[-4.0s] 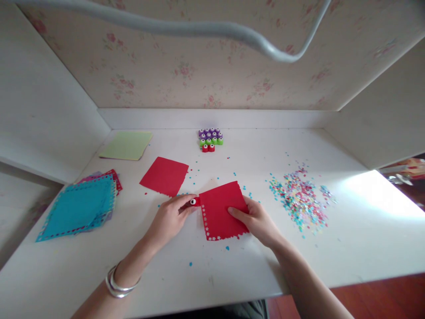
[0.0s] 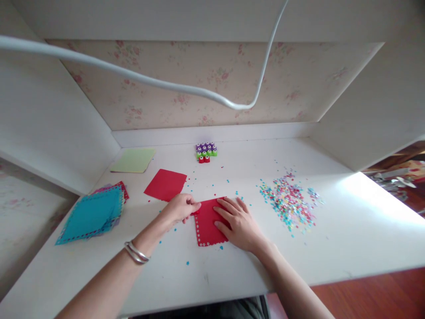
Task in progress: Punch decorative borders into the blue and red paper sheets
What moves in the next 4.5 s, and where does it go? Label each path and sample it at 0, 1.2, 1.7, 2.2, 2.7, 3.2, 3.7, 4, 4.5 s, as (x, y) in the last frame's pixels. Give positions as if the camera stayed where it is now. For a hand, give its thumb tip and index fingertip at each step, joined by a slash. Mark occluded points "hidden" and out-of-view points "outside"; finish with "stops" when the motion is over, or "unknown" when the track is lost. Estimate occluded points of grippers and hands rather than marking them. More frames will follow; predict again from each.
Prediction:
small red craft punch: (196, 209) (186, 206) (200, 209) (242, 174) (246, 173) (249, 173) stops
small red craft punch: (207, 159) (207, 159) (207, 159) (207, 159) (207, 159) (209, 159) (189, 198) (188, 201) (189, 202)
left hand: (203, 204)/(196, 211) (189, 208)/(189, 202) (196, 214)/(201, 200) (196, 214)/(201, 212) (189, 210)/(194, 210) (180, 202)/(185, 203) (182, 204)/(185, 196) (187, 206)/(189, 195) (188, 205)/(190, 197)
right hand: (219, 222)/(214, 209) (219, 221)/(214, 208) (205, 214)/(199, 201) (242, 173)/(244, 172) (234, 165)/(236, 159) (206, 161)/(205, 159) (191, 198)/(184, 192) (193, 202)/(184, 191) (224, 206)/(221, 200)

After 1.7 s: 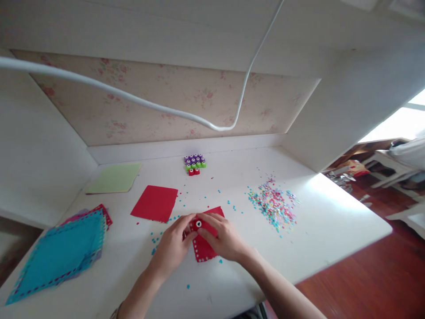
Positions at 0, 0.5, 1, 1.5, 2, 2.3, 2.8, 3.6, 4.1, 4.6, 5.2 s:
red paper sheet with punched border: (209, 235) (209, 235) (209, 235) (209, 235) (209, 235) (209, 235) (216, 233) (219, 242) (212, 248) (209, 248) (208, 249)
small red craft punch: (197, 225) (232, 184) (235, 183) stops
small red craft punch: (197, 171) (197, 171) (197, 171) (199, 172) (183, 214) (182, 218) (183, 218) (185, 219) (187, 221) stops
left hand: (193, 230)/(197, 215) (193, 231)/(198, 228) (185, 227)/(190, 227) (175, 221)/(180, 221) (177, 222)/(180, 213) (182, 224)/(183, 211) (182, 222)/(184, 214) (185, 224)/(185, 215) (187, 224)/(188, 215) (186, 226)/(188, 215) (187, 228)/(190, 216)
right hand: (203, 230)/(196, 217) (232, 183)/(233, 182) (224, 176)/(225, 170) (196, 174)/(195, 172) (186, 215)/(178, 209) (188, 219)/(178, 208) (219, 218)/(215, 212) (216, 227)/(213, 219) (213, 220)/(209, 223) (204, 219)/(201, 221) (203, 219)/(200, 221)

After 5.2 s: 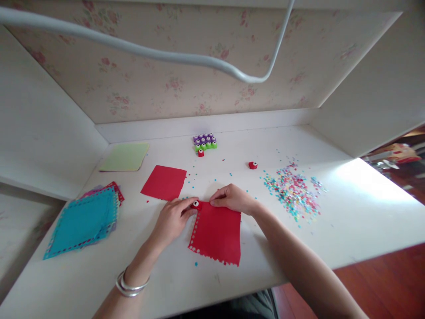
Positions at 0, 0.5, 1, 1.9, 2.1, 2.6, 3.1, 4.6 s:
small red craft punch: (197, 206) (197, 207) (198, 208) (198, 208) (199, 209) (201, 207) (199, 205) (245, 179)
left hand: (195, 209)/(198, 198) (195, 211)/(200, 201) (195, 211)/(201, 202) (197, 212)/(199, 199) (200, 203)/(202, 202) (205, 202)/(203, 206) (207, 203)/(200, 207) (207, 224)/(212, 221)
right hand: (212, 203)/(209, 204) (224, 219)/(218, 207) (225, 227)/(216, 214) (224, 227)/(216, 214) (225, 228)/(216, 214) (226, 229)/(217, 215) (226, 228)/(218, 214) (249, 180)/(247, 178)

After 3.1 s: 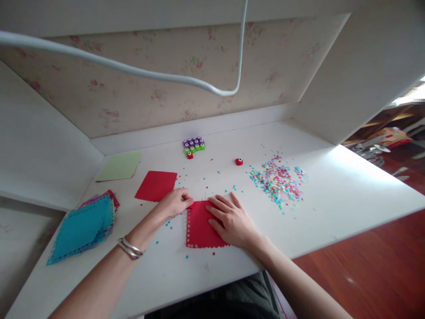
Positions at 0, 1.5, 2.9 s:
red paper sheet with punched border: (207, 224) (207, 224) (215, 200)
small red craft punch: (187, 203) (227, 175) (233, 161)
left hand: (195, 200)/(189, 204) (193, 219)/(198, 215) (180, 167)/(191, 159)
right hand: (212, 220)/(204, 209) (230, 174)/(229, 173) (222, 191)/(219, 179)

